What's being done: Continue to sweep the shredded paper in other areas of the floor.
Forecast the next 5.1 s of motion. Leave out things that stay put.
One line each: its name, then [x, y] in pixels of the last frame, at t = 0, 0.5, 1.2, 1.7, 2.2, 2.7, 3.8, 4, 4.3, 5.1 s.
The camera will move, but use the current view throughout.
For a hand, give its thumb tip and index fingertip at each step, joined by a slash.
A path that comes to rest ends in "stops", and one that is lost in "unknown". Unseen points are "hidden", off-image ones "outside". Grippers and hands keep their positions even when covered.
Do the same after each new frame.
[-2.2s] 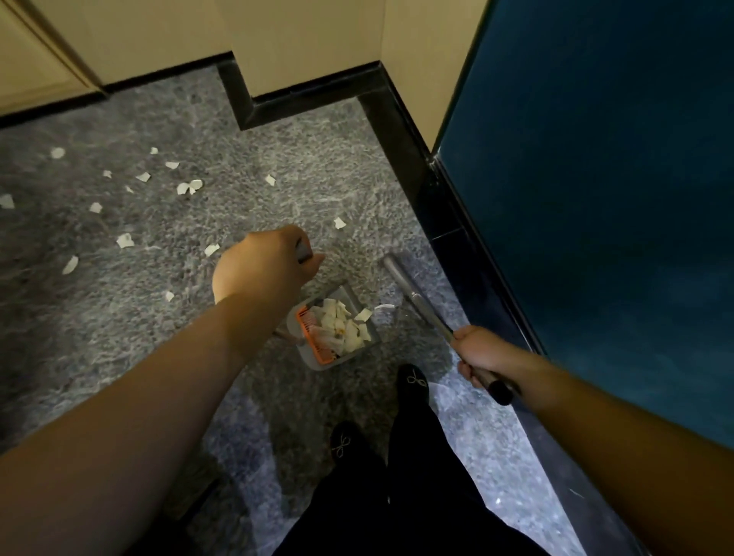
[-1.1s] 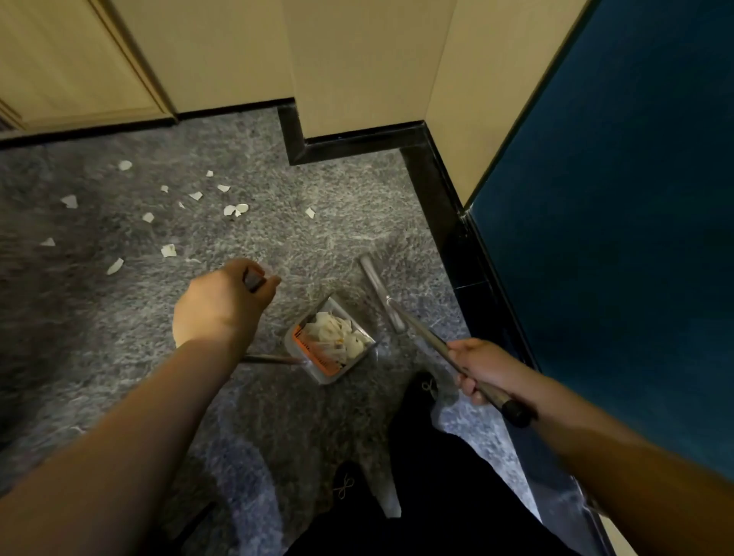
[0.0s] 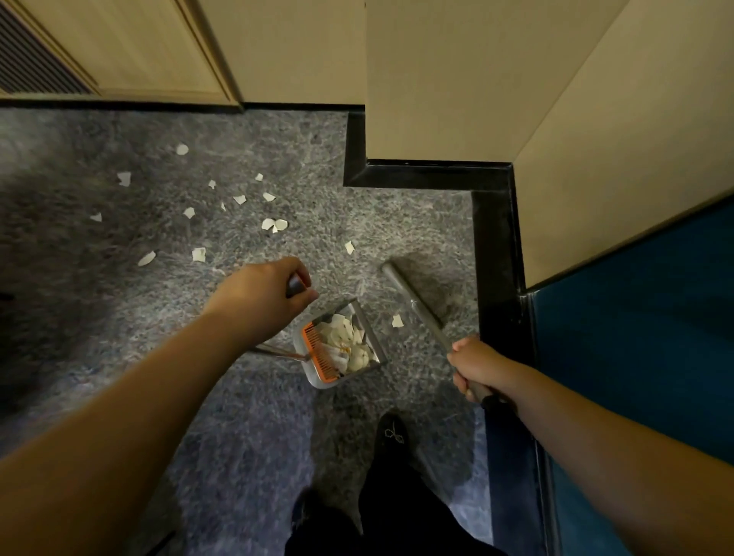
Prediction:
gray dustpan with orange comb: [339, 345] [308, 349] [218, 299] [183, 214] [192, 169] [181, 172] [34, 268] [26, 301] outside outside
gray long-handled broom: [432, 326] [384, 350] [344, 277] [326, 202] [291, 185] [256, 176] [206, 221] [188, 246] [156, 281] [123, 351]
small white paper scrap: [349, 246] [349, 246] [349, 246] [349, 246] [322, 263] hidden hidden hidden hidden hidden
clump of round white paper scraps: [274, 225] [274, 225] [274, 225] [274, 225] [274, 225] [274, 225] [274, 225] [143, 248] [107, 288] [66, 375]
left hand: [315, 290]/[304, 285] [304, 287]/[290, 280] [168, 249]/[157, 251] [130, 164]/[118, 179] [141, 123]/[128, 134] [113, 143]/[102, 152] outside outside outside outside
right hand: [451, 355]/[451, 365] [426, 375]/[421, 370] [378, 306]/[368, 305] [353, 218]/[354, 219] [312, 186]/[312, 199] [291, 173]/[287, 179] [231, 215]/[242, 228] [216, 247]/[218, 256] [191, 281]/[183, 285] [157, 340]/[152, 343]

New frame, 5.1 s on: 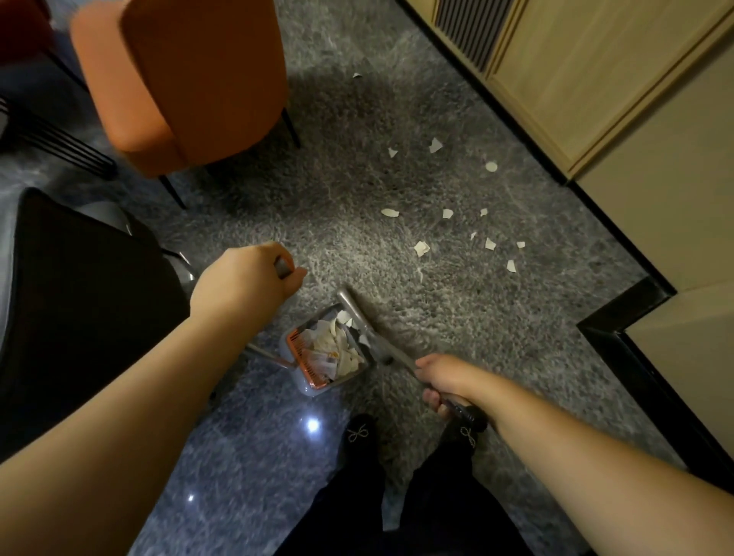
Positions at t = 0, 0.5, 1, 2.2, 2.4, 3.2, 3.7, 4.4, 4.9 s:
gray dustpan with orange comb: [327, 350] [321, 356] [390, 285] [495, 166] [485, 159] [456, 138] [423, 111] [417, 120] [407, 134]
gray long-handled broom: [390, 347] [401, 349] [484, 302] [600, 195] [569, 189] [485, 162] [484, 131] [449, 163] [453, 161]
left hand: [303, 264]/[284, 269] [282, 275]/[269, 281] [349, 212]/[335, 214] [462, 98]/[448, 98] [451, 94]/[439, 94] [400, 78]/[392, 79] [393, 72]/[380, 72] [384, 75]/[372, 76] [362, 93]/[352, 90]
right hand: [420, 372]/[412, 367] [446, 372]/[435, 365] [527, 326]/[515, 317] [619, 208]/[614, 211] [583, 204]/[579, 202] [514, 169]/[505, 170] [509, 132]/[502, 144] [474, 169]/[468, 167] [489, 163]/[478, 167]

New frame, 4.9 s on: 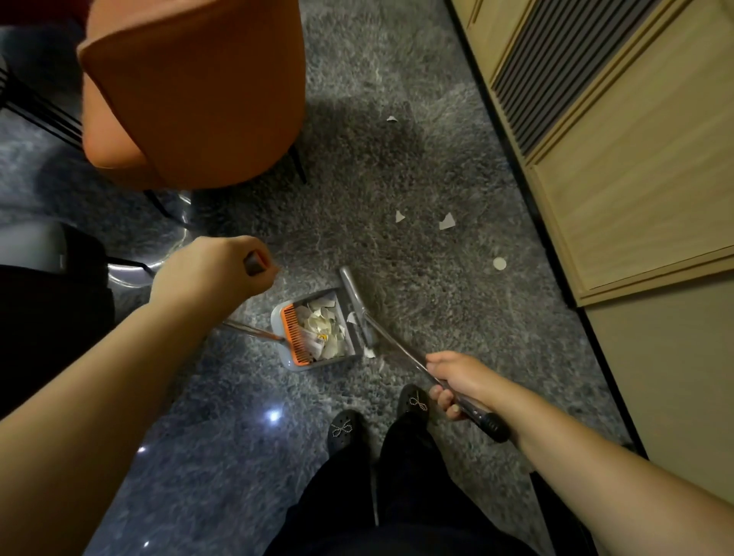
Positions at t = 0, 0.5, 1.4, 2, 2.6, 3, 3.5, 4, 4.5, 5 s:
gray dustpan with orange comb: [318, 329] [284, 352] [266, 358] [271, 357] [298, 347] [386, 250] [450, 155] [452, 129] [430, 115] [410, 116]
gray long-handled broom: [392, 339] [399, 337] [358, 346] [340, 350] [399, 328] [479, 278] [566, 210] [547, 184] [478, 159] [436, 165]
round white paper scrap: [499, 264] [499, 264] [499, 264] [499, 264] [499, 264] [499, 264] [492, 259] [485, 254] [424, 233] hidden
angular white paper scrap: [447, 221] [447, 221] [447, 221] [447, 221] [447, 221] [447, 221] [447, 221] [447, 221] [416, 222] hidden
left hand: [275, 268]/[263, 260] [243, 286]/[233, 282] [237, 290]/[222, 284] [247, 285]/[232, 281] [251, 271]/[236, 269] [340, 173]/[328, 174] [422, 73]/[408, 73] [407, 55]/[394, 57] [402, 42]/[388, 44] [393, 51]/[380, 53]
right hand: [429, 365]/[420, 355] [430, 359]/[425, 347] [396, 374]/[390, 364] [384, 372]/[373, 365] [434, 352]/[427, 340] [510, 305]/[503, 294] [586, 231]/[576, 232] [561, 197]/[552, 199] [500, 170]/[492, 173] [470, 173]/[459, 176]

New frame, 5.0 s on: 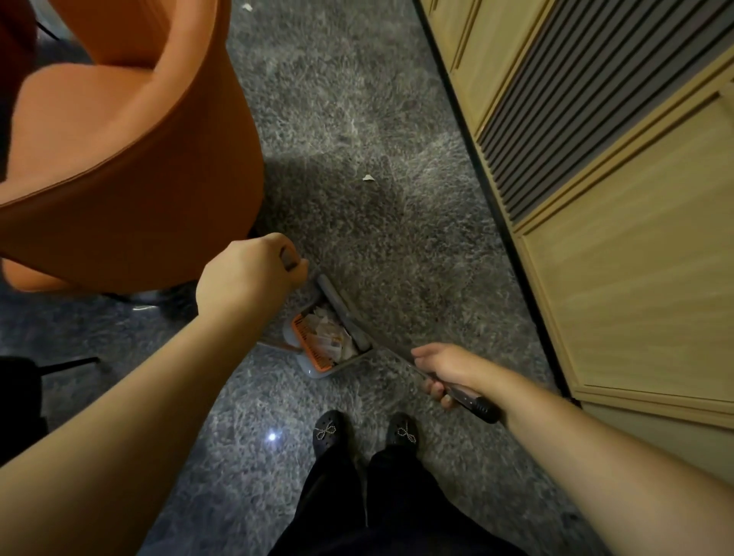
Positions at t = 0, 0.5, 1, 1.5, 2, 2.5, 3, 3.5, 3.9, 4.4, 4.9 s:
gray dustpan with orange comb: [327, 337] [303, 338] [300, 244] [360, 106] [351, 33] [346, 5] outside outside outside outside outside
gray long-handled broom: [380, 342] [385, 329] [405, 257] [435, 136] [420, 72] [405, 50] [390, 59] outside outside outside outside
left hand: [303, 254]/[287, 255] [253, 273]/[240, 277] [245, 191]/[231, 191] [312, 55]/[297, 61] outside outside outside outside outside outside outside
right hand: [419, 361]/[409, 353] [430, 361]/[420, 351] [447, 291]/[440, 280] [478, 154]/[469, 156] [451, 78]/[445, 85] [423, 54]/[423, 67] [425, 62]/[418, 75] [455, 3]/[446, 14] outside outside outside

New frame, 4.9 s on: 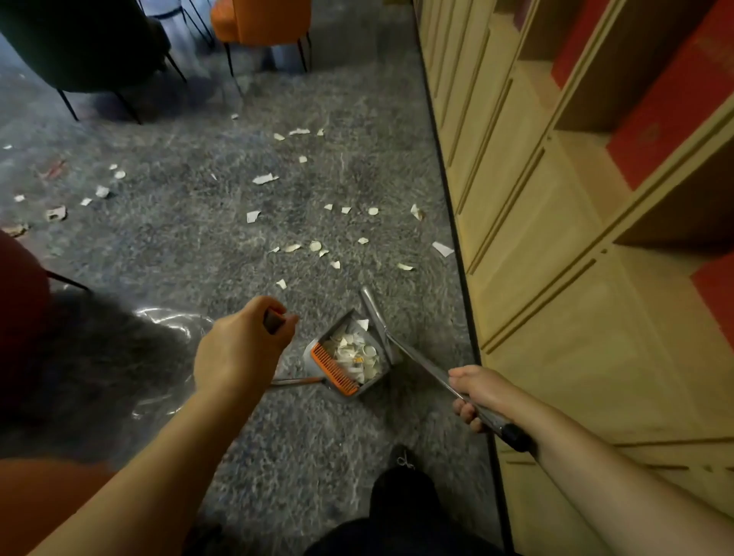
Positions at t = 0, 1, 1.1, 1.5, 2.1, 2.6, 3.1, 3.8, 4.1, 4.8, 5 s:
gray dustpan with orange comb: [349, 354] [338, 180] [343, 175] [365, 145] [371, 125] [361, 125] [368, 128] [345, 139] [343, 138] [370, 104] [370, 107]
gray long-handled broom: [411, 352] [420, 203] [426, 197] [444, 169] [423, 162] [417, 151] [434, 164] [404, 181] [411, 172] [430, 134] [428, 124]
large white paper scrap: [443, 249] [443, 249] [443, 249] [443, 249] [443, 249] [443, 249] [426, 242] [389, 247] stops
left hand: [294, 312]/[278, 313] [309, 150]/[299, 151] [313, 147]/[305, 148] [337, 121]/[329, 122] [338, 109]/[331, 109] [330, 109]/[324, 109] [330, 114]/[324, 114] [315, 128]/[309, 127] [311, 124]/[304, 125] [334, 95]/[326, 97] [329, 89]/[318, 103]
right hand: [453, 379]/[444, 370] [439, 211]/[436, 215] [444, 203]/[440, 210] [459, 177]/[452, 182] [436, 169]/[432, 171] [433, 157]/[425, 158] [444, 173]/[439, 172] [413, 195]/[415, 195] [421, 191]/[424, 190] [440, 147]/[442, 147] [439, 139]/[440, 138]

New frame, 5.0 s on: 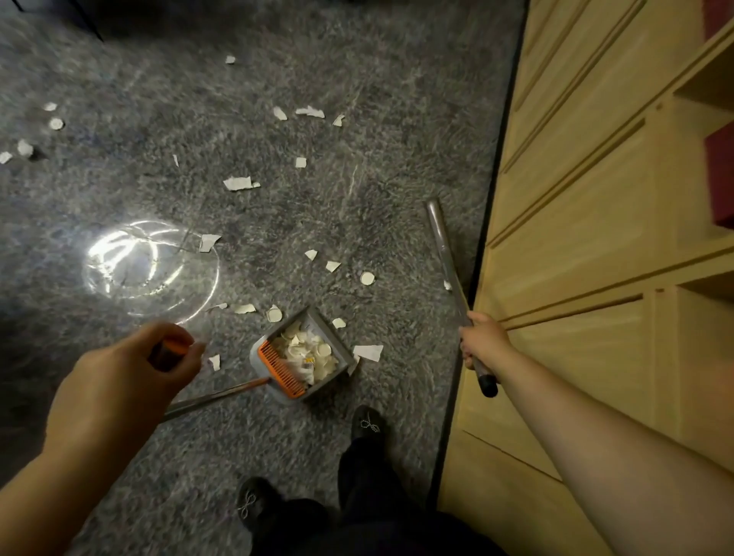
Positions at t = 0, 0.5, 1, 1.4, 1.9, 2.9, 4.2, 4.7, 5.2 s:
gray dustpan with orange comb: [302, 354] [312, 339] [281, 369] [200, 453] [130, 528] [52, 544] outside outside outside
gray long-handled broom: [454, 283] [458, 286] [400, 348] [326, 380] [315, 402] [222, 423] [160, 450] [117, 477] [150, 426]
large white paper scrap: [368, 352] [368, 352] [368, 352] [320, 367] [277, 411] hidden hidden hidden hidden
crumpled paper scrap: [447, 285] [449, 289] [387, 341] [298, 370] [276, 393] hidden hidden hidden hidden
left hand: [190, 344]/[178, 337] [192, 337]/[177, 329] [174, 363]/[155, 358] [87, 449]/[62, 445] [12, 529]/outside outside outside outside outside
right hand: [459, 332]/[466, 314] [467, 326]/[466, 314] [414, 400]/[418, 371] [360, 444]/[369, 420] [344, 487]/[352, 456] [250, 463]/[254, 445] [210, 473]/[215, 462] [175, 502]/[187, 478] [197, 449]/[206, 433]

